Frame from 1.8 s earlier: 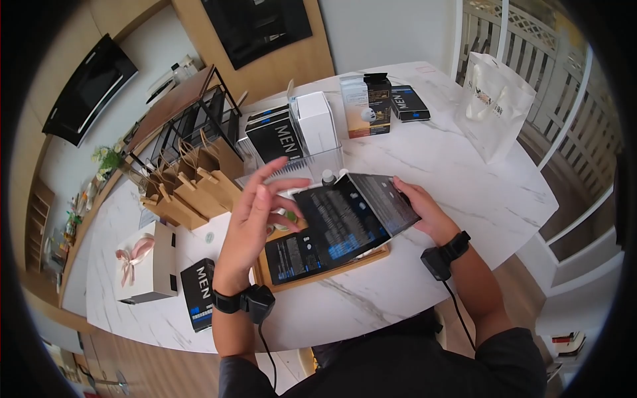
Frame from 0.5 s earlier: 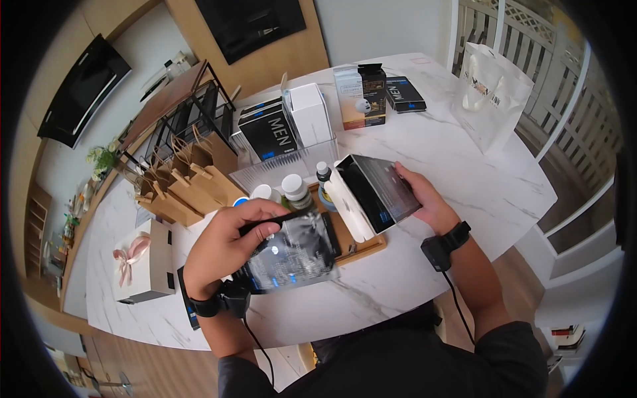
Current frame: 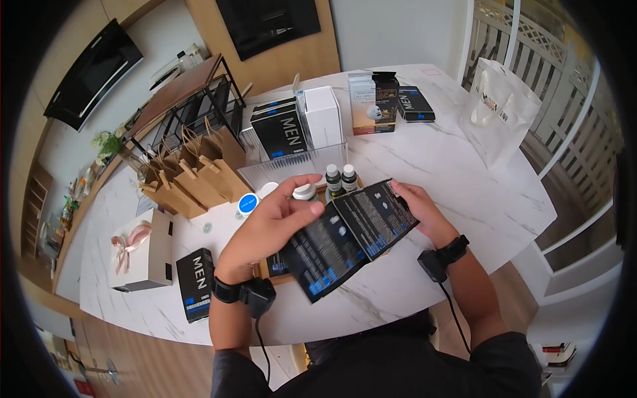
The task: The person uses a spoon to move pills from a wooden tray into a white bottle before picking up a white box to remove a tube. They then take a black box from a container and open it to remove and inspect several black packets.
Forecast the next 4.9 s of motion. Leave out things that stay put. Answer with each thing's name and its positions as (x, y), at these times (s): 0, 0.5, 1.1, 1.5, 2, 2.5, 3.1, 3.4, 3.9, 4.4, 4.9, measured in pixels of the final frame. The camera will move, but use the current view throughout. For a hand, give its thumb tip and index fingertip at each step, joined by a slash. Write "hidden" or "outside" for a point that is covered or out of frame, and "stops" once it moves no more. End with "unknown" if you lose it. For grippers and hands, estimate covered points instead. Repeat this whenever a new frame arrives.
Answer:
black MEN box: (378, 217) (384, 197) (386, 197) (387, 208) (380, 198) (384, 196) (384, 198) (384, 210) (377, 218) (383, 194) (381, 204)
black sachet packet: (278, 263) (321, 243) (306, 249) (321, 245) hidden hidden hidden hidden hidden hidden hidden
black sachet packet: hidden hidden hidden hidden (303, 246) (322, 245) (294, 246) (321, 253) (320, 253) hidden hidden
left hand: (317, 204)/(321, 183) (311, 252)/(307, 225) (297, 242)/(297, 225) (319, 221)/(323, 186) (271, 174)/(299, 153) (315, 259)/(311, 224) (291, 236)/(300, 211) (323, 228)/(325, 184) (318, 200)/(308, 169) (333, 210)/(331, 198) (347, 215)/(351, 210)
right hand: (394, 181)/(383, 192) (401, 174)/(388, 186) (406, 170)/(392, 182) (398, 176)/(385, 189) (401, 175)/(388, 187) (402, 172)/(389, 184) (404, 172)/(390, 184) (396, 178)/(384, 190) (393, 182)/(383, 193) (400, 177)/(386, 187) (399, 175)/(384, 187)

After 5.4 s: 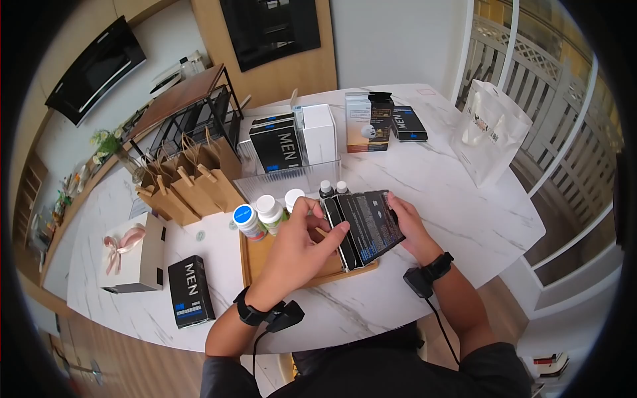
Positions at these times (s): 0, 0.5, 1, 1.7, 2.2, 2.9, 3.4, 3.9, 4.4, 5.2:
black MEN box: (366, 228) (366, 226) (365, 225) (368, 223) (371, 250) (259, 127) (274, 129) (280, 158) stops
black MEN box: (190, 291) (190, 291) (190, 291) (190, 291) (190, 291) (190, 291) (190, 291) (190, 291) (191, 291) (349, 270)
left hand: (346, 227)/(321, 221) (347, 224)/(322, 232) (344, 219)/(327, 244) (345, 223)/(332, 245) (347, 260)/(372, 236) (230, 124)/(224, 106) (258, 116)/(255, 101) (263, 154)/(257, 127) (192, 276)/(163, 263) (354, 302)/(331, 231)
right hand: (390, 193)/(375, 200) (392, 192)/(376, 199) (392, 192)/(377, 198) (393, 192)/(378, 199) (374, 210)/(364, 228) (389, 206)/(365, 209) (388, 207)/(366, 211) (386, 209)/(365, 212) (381, 215)/(361, 218) (373, 239)/(350, 232)

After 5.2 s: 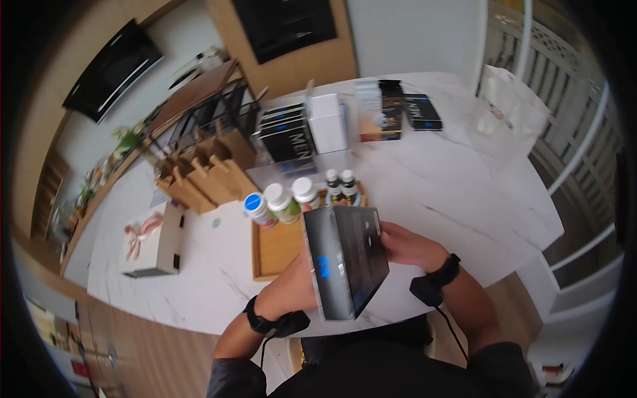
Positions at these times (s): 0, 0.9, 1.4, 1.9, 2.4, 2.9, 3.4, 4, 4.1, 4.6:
black MEN box: (346, 261) (370, 217) (373, 217) (373, 215) (375, 219) (375, 215) (398, 201) (403, 203) (394, 205) (404, 191)
black sachet packet: hidden hidden hidden hidden hidden hidden (299, 232) (276, 247) (266, 239) (323, 196)
left hand: (350, 294)/(332, 221) (331, 243)/(319, 199) (321, 241)/(303, 195) (331, 240)/(326, 225) (330, 242)/(329, 233) (336, 246)/(329, 226) (262, 245)/(262, 226) (249, 258)/(248, 270) (228, 252)/(237, 257) (278, 199)/(289, 205)
right hand: (374, 231)/(354, 223) (393, 191)/(391, 186) (407, 179)/(394, 181) (404, 181)/(390, 185) (410, 181)/(397, 183) (410, 182)/(402, 174) (425, 170)/(414, 169) (424, 169)/(406, 173) (424, 170)/(406, 175) (428, 168)/(410, 170)

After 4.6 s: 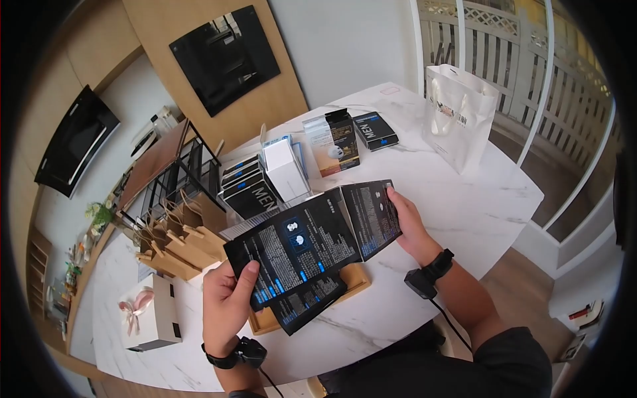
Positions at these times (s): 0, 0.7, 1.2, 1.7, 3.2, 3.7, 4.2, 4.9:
black MEN box: (372, 217) (360, 228) (350, 235) (349, 237) (381, 226) (365, 232) (367, 223) (365, 218)
black sachet packet: (294, 248) (309, 252) hidden hidden hidden hidden hidden hidden
black sachet packet: (308, 300) (308, 300) (308, 300) (308, 300) (305, 293) (274, 305) (295, 254) (295, 234)
left hand: (253, 261)/(265, 264) (295, 245)/(313, 245) (306, 256)/(308, 243) (311, 254)/(315, 249) (295, 327)/(270, 295) (240, 302)/(237, 298) (243, 242)/(251, 235) (251, 236)/(249, 216)
right hand: (390, 188)/(374, 195) (383, 195)/(372, 198) (379, 197)/(369, 201) (377, 200)/(369, 200) (383, 195)/(365, 204) (380, 195)/(364, 206) (383, 193)/(368, 201) (388, 191)/(372, 196)

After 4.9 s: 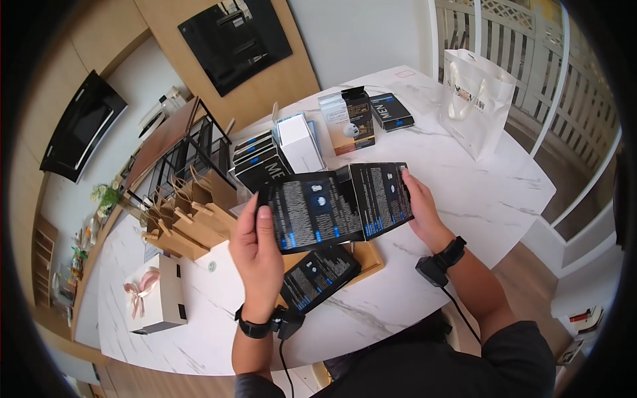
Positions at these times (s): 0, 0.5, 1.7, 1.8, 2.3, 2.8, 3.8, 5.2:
black MEN box: (381, 198) (376, 204) (382, 188) (382, 189) (382, 192) (371, 217) (379, 201) (379, 183)
black sachet packet: (312, 210) (337, 212) hidden hidden hidden hidden hidden hidden
black sachet packet: (318, 277) (318, 277) (335, 265) (333, 265) (295, 289) (306, 272) (307, 237) hidden
black sachet packet: hidden hidden hidden hidden (339, 264) (339, 264) (339, 264) (323, 273)
left hand: (264, 210)/(263, 190) (325, 232)/(311, 197) (329, 292)/(314, 256) (325, 286)/(310, 251) (283, 265)/(287, 256) (296, 238)/(296, 222) (255, 215)/(244, 197) (304, 273)/(304, 249)
right hand: (405, 170)/(389, 175) (403, 172)/(387, 179) (408, 169)/(391, 175) (408, 169)/(391, 176) (408, 168)/(391, 175) (390, 181)/(378, 190) (391, 181)/(378, 192) (400, 175)/(385, 184)

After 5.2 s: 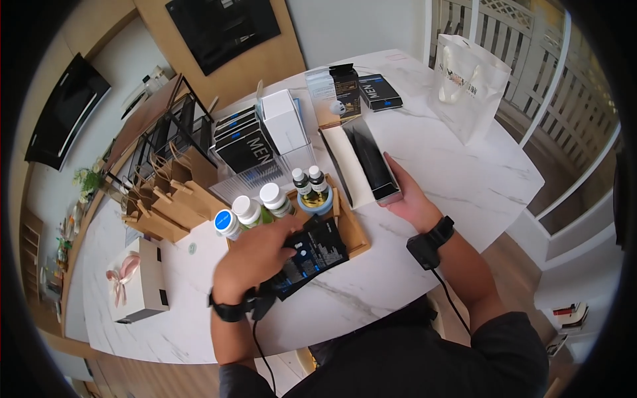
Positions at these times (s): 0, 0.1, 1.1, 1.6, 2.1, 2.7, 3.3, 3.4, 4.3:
black MEN box: (366, 161) (363, 165) (360, 196) (357, 203) (356, 179) (357, 183) (356, 200) stops
black sachet packet: (307, 253) (296, 264) (283, 241) (294, 254) hidden hidden hidden hidden hidden
black sachet packet: hidden (326, 234) (326, 234) (326, 234) (326, 234) (309, 255) (287, 264) (289, 266) (294, 244)
left hand: (287, 254)/(287, 228) (276, 264)/(282, 240) (256, 215)/(263, 200) (281, 222)/(287, 206) (293, 245)/(283, 225) (303, 257)/(291, 231) (268, 235)/(283, 220) (273, 237)/(286, 224) (274, 217)/(275, 203)
right hand: (388, 153)/(373, 162) (387, 154)/(371, 162) (372, 165)/(359, 175) (369, 168)/(357, 179) (378, 161)/(365, 172) (377, 159)/(364, 170) (370, 166)/(358, 179) stops

